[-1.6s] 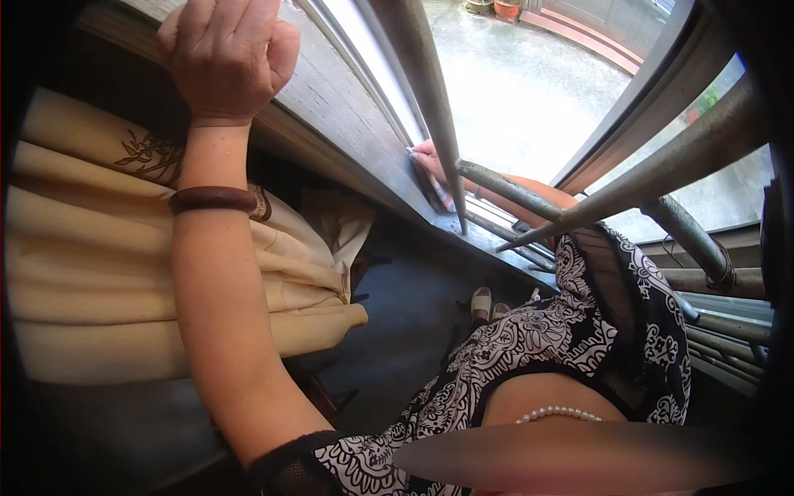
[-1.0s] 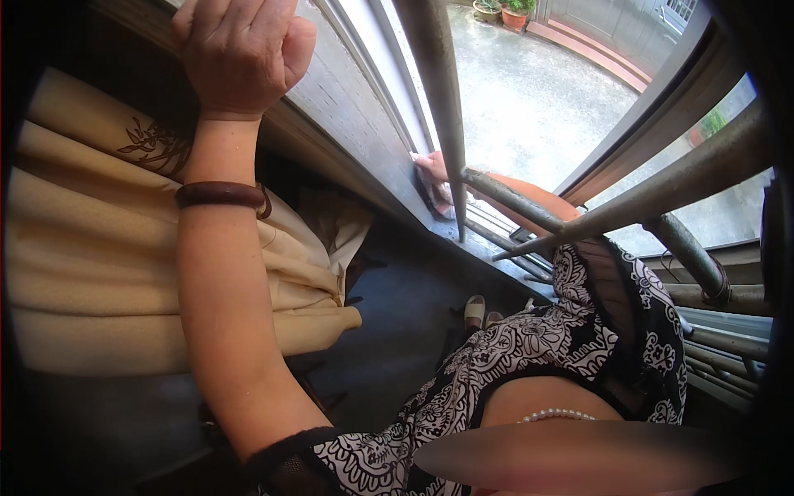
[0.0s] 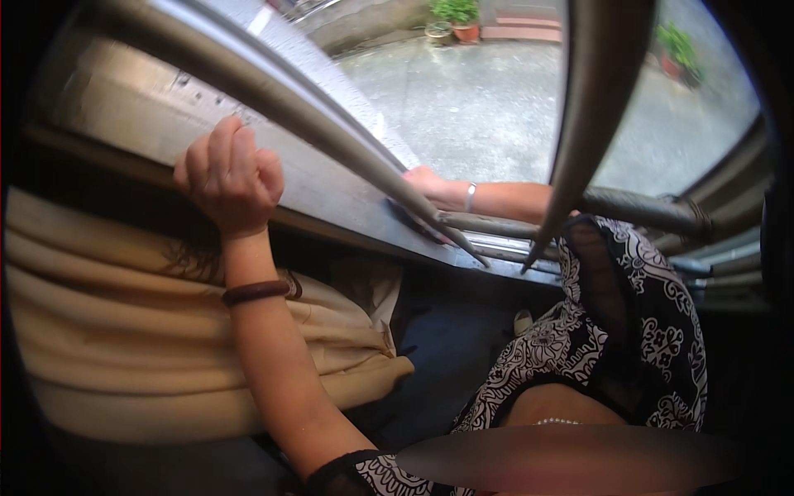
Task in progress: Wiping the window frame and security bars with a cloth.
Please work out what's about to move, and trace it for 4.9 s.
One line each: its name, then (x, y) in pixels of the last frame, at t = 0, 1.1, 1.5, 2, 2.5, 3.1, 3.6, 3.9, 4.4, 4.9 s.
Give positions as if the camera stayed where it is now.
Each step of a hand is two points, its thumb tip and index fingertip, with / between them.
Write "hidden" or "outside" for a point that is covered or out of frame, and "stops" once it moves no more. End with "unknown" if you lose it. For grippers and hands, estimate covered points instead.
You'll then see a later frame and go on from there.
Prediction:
gray and pink cleaning cloth: (412, 218) (383, 194) (378, 201) (377, 204) (325, 177) (304, 165) (289, 153) (340, 179) (300, 155) (387, 212)
left hand: (252, 144)/(251, 139) (254, 139)/(255, 129) (237, 168)/(236, 155) (238, 165)/(237, 150) (249, 158)/(243, 155) (244, 161)/(238, 155) (243, 155)/(239, 150) (246, 154)/(242, 152) (248, 152)/(245, 145) (245, 160)/(244, 154)
right hand: (389, 185)/(400, 193) (358, 160)/(348, 146) (353, 166)/(339, 154) (348, 165)/(331, 153) (245, 107)/(225, 92) (203, 101)/(185, 78) (183, 69)/(172, 58) (280, 115)/(260, 102) (199, 56)/(183, 49) (363, 178)/(349, 168)

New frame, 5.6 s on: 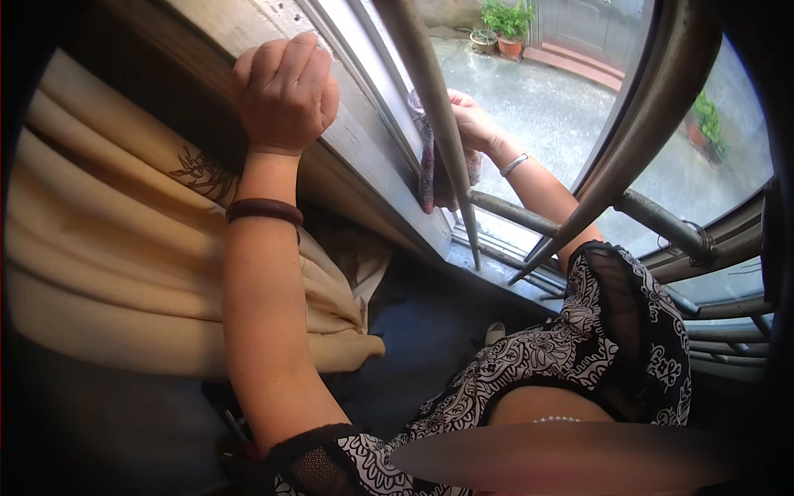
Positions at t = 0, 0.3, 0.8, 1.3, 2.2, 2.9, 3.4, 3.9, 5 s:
gray and pink cleaning cloth: (431, 155) (419, 128) (391, 42) outside (356, 18) outside (370, 18) (382, 59) (369, 55)
left hand: (320, 67)/(323, 57) (304, 74)/(304, 66) (339, 39)/(334, 31) (339, 30)/(339, 20) (324, 23)/(324, 12) (355, 15)/(345, 8) (338, 31)/(332, 27) (334, 42)/(333, 42) (304, 70)/(298, 64)
right hand: (431, 105)/(414, 97) (401, 57)/(383, 48) outside unknown

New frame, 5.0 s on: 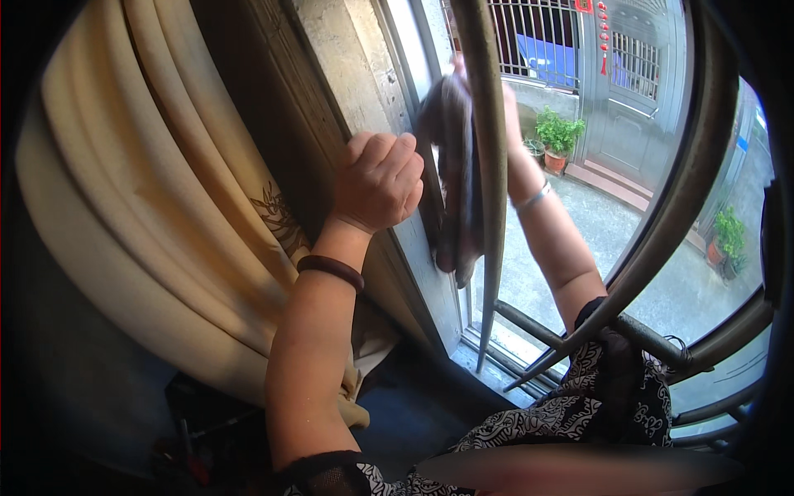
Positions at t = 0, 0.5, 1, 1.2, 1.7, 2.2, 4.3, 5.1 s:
gray and pink cleaning cloth: (454, 167) (447, 164) (444, 209) (443, 222) (463, 282) (479, 303) (594, 314) (558, 290)
left hand: (412, 168)/(408, 162) (418, 166)/(421, 157) (393, 194)/(390, 186) (401, 192)/(396, 180) (406, 189)/(406, 179) (434, 179)/(436, 174) unknown
right hand: (456, 71)/(446, 67) (435, 76)/(427, 73) unknown

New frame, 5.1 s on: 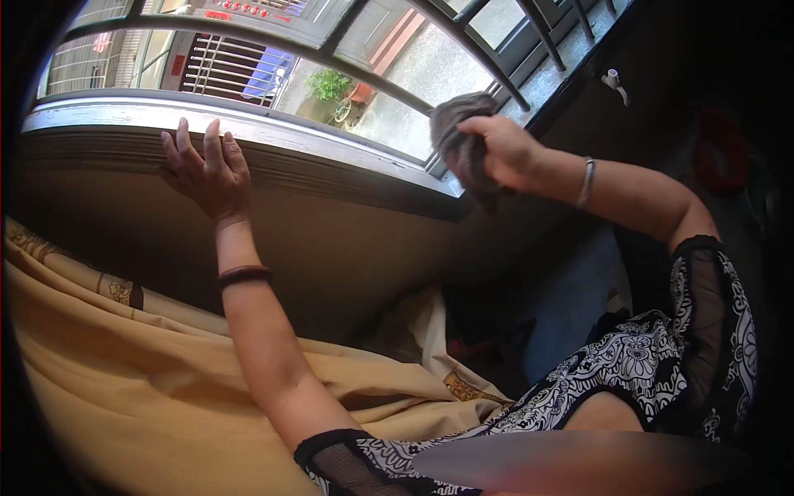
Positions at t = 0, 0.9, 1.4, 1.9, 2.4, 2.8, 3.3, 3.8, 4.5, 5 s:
gray and pink cleaning cloth: (464, 143) (273, 50) (299, 101) (390, 141) (387, 133) (421, 156) (373, 129) (424, 160) (254, 81) (263, 108)
left hand: (223, 139)/(214, 127) (224, 85)/(221, 64) (240, 82)/(231, 66) (244, 89)/(238, 67) (242, 86)/(237, 63) (253, 79)/(248, 57) (244, 87)/(237, 65) (248, 86)/(246, 63) (234, 83)/(222, 62) (231, 80)/(217, 67)
right hand: (458, 123)/(449, 129) (212, 44)/(205, 52) (301, 100)/(299, 94) (391, 139)/(388, 134) (387, 132)/(384, 130) (429, 162)/(429, 164) (381, 134)/(380, 141) (427, 162)/(430, 164) (256, 73)/(250, 77) (264, 98)/(258, 101)

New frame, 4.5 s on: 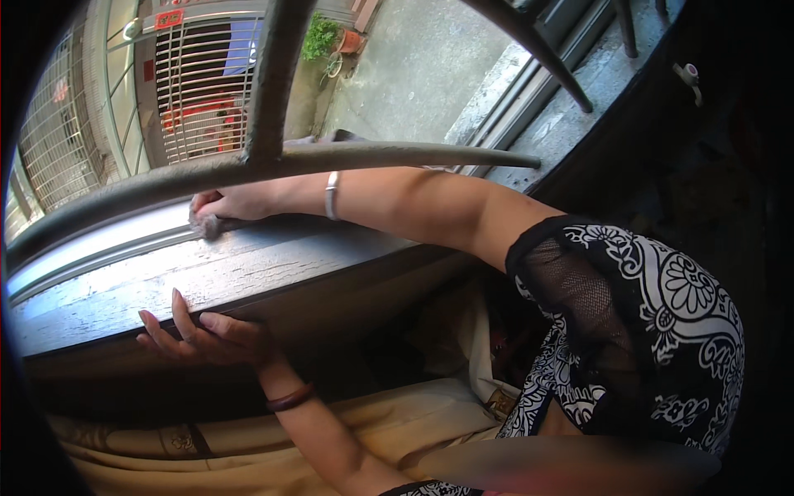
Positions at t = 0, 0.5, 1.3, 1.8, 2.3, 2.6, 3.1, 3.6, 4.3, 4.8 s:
gray and pink cleaning cloth: (208, 221) (234, 230) (240, 224) (372, 200) (362, 199) (366, 201) (325, 207) (381, 198) (392, 201) (436, 191)
right hand: (204, 215)/(201, 214) (229, 223)/(225, 221) (240, 217)/(236, 211) (367, 195)/(358, 189) (356, 189)/(354, 185) (369, 209)/(356, 194) (323, 205)/(323, 192) (370, 200)/(370, 195) (390, 191)/(388, 190) (441, 183)/(439, 185)

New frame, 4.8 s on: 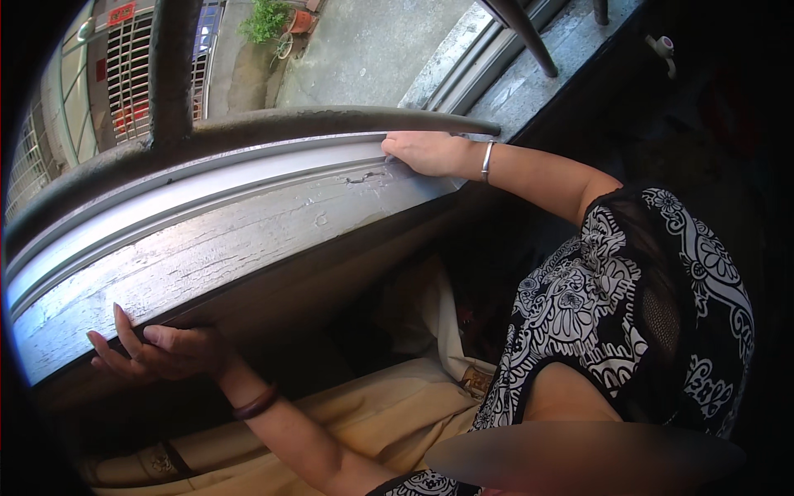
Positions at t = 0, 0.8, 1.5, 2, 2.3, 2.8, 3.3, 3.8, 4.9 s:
gray and pink cleaning cloth: (395, 159) (389, 159) (112, 241) (374, 162) (342, 144) (145, 202) (199, 181) (125, 228) (370, 204)
left hand: (147, 338)/(113, 304) (150, 338)/(114, 297) (142, 345)/(106, 305) (145, 329)/(114, 298) (150, 322)/(120, 290) (151, 334)/(120, 300) (155, 329)/(123, 297) (154, 334)/(127, 302) (195, 300)/(181, 283)
right hand: (400, 150)/(398, 152) (385, 153)/(381, 151) (78, 260)/(77, 249) (377, 159)/(369, 156) (331, 133)/(328, 131) (129, 199)/(121, 196) (193, 177)/(183, 186) (76, 215)/(74, 211) (375, 199)/(371, 191)

